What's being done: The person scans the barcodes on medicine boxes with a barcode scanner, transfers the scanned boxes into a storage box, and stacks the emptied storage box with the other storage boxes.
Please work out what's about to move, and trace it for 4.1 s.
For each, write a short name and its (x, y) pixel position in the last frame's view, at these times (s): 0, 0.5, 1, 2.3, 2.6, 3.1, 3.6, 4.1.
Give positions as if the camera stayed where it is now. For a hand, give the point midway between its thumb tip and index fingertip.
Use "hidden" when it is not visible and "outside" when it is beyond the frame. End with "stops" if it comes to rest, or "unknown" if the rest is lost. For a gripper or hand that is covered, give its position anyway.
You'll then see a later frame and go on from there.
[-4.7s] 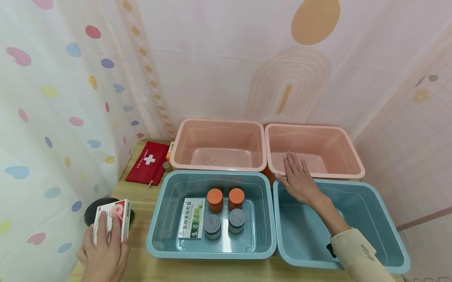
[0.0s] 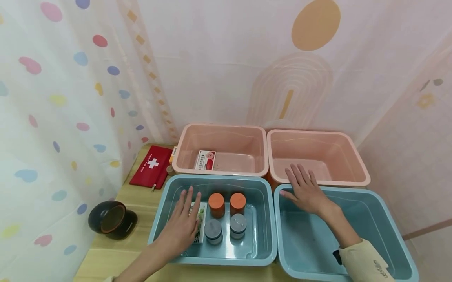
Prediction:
green and white medicine box: (200, 222) (195, 223) (195, 215) (174, 199) (141, 201) (125, 212) (128, 216) hidden
left hand: (191, 205) (195, 216) (195, 227) (176, 205) (144, 205) (128, 215) (133, 216) unknown

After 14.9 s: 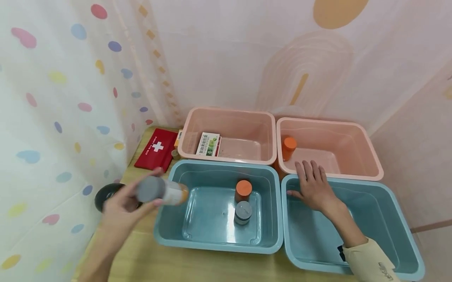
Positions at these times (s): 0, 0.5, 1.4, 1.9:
bottle with gray cap: (162, 191) (129, 195) (132, 200) (148, 157)
left hand: (153, 184) (121, 186) (122, 191) (140, 148)

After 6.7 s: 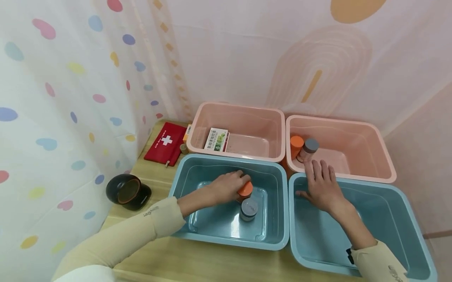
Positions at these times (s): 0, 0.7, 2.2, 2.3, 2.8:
orange bottle with orange cap: (244, 190) (179, 170) (129, 195) (130, 195) hidden
left hand: (235, 189) (170, 165) (120, 188) (120, 188) unknown

